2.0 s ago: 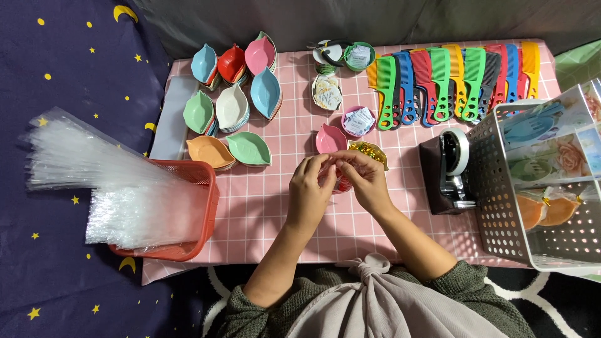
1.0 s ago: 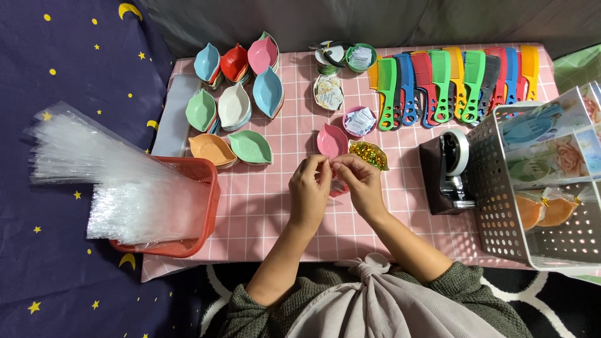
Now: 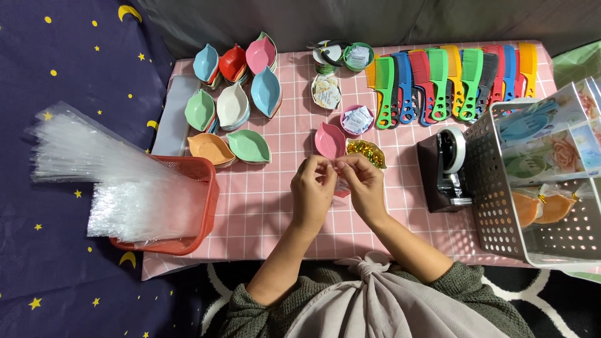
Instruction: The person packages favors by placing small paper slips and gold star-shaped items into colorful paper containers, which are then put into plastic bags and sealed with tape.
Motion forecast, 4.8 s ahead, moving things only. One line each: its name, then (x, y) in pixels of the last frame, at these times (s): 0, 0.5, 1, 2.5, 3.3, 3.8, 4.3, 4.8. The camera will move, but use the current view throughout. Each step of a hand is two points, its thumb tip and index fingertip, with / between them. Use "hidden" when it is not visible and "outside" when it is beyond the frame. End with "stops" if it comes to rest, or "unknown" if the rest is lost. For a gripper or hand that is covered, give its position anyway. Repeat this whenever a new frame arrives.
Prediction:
red leaf-shaped dish in clear plastic bag: (341, 187) (340, 185) (340, 184) (334, 180) (335, 180) (332, 183) (333, 183) (329, 178)
left hand: (329, 166)/(328, 167) (327, 164)/(328, 163) (333, 169)/(331, 166) (321, 161)/(324, 160) (327, 165)/(327, 164) (322, 164)/(322, 166) (323, 162)/(324, 164) (312, 159)/(316, 162)

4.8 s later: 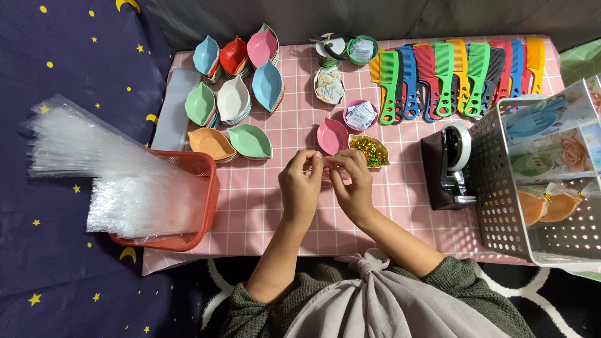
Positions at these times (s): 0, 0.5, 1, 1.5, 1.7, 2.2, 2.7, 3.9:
red leaf-shaped dish in clear plastic bag: (332, 175) (330, 174) (323, 172) (328, 183) (325, 181) (319, 180) (320, 177) (317, 184)
left hand: (316, 154)/(319, 158) (318, 155)/(320, 160) (323, 160)/(330, 148) (322, 165)/(324, 160) (314, 162)/(315, 158) (308, 161)/(312, 156) (308, 160)/(310, 154) (308, 162)/(310, 162)
right hand: (331, 165)/(327, 160) (325, 164)/(324, 161) (326, 156)/(327, 156) (329, 160)/(325, 153) (335, 176)/(326, 163) (308, 214)/(309, 177) (308, 208)/(309, 175) (312, 209)/(308, 182)

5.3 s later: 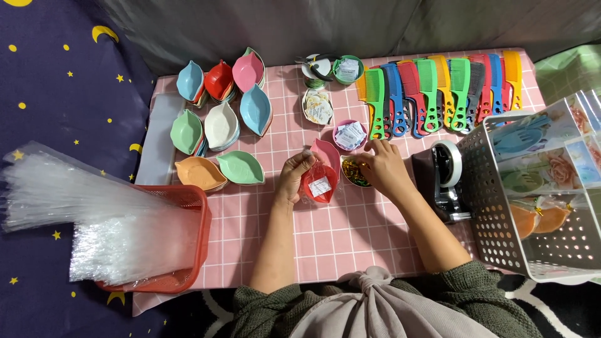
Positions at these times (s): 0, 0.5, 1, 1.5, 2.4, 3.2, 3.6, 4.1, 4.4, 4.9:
red leaf-shaped dish in clear plastic bag: (319, 182) (322, 185) (325, 186) (321, 189) (320, 189) (323, 189) (338, 190) (344, 190) (346, 193) (338, 187)
gold twist tie: hidden hidden hidden hidden hidden (351, 159) (345, 166) (345, 168) (346, 174) hidden
left hand: (316, 157)/(316, 160) (322, 159)/(321, 162) (325, 161)/(326, 164) (323, 163)/(323, 164) (321, 162)/(322, 164) (328, 163)/(329, 164) (339, 172)/(341, 168) (344, 178)/(347, 173) (346, 179)/(347, 175) (331, 178)/(339, 169)
right hand: (362, 168)/(359, 162) (368, 169)/(370, 166) (369, 168)/(370, 164) (362, 161)/(368, 163) (363, 170)/(364, 166) (360, 163)/(355, 160) (344, 183)/(344, 161) (345, 179)/(346, 166) (350, 177)/(349, 173) (342, 181)/(345, 182)

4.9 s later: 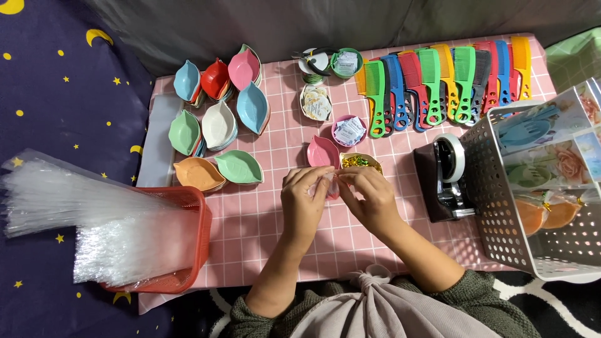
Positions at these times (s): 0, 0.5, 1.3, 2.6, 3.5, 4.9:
left hand: (326, 178)/(334, 169) (328, 178)/(334, 171) (332, 185)/(337, 178) (326, 187)/(327, 181) (320, 183)/(322, 180) (312, 182)/(314, 179)
right hand: (337, 181)/(341, 182) (341, 178)/(338, 176) (343, 177)/(340, 179) (328, 208)/(328, 173) (328, 201)/(326, 187) (329, 219)/(323, 199)

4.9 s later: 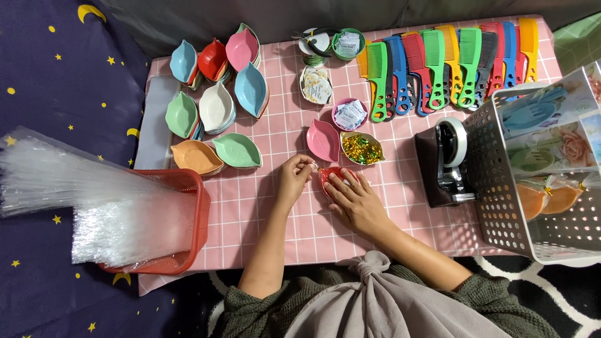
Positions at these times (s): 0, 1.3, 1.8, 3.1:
red leaf-shaped dish in clear plastic bag: (338, 182) (348, 194) (350, 180) (380, 188)
left hand: (312, 167)/(314, 164) (325, 174)/(331, 170) (327, 159)/(333, 153) (386, 210)/(362, 170)
right hand: (329, 204)/(323, 183) (344, 180)/(341, 159) (385, 184)/(381, 177) (404, 175)/(402, 169)

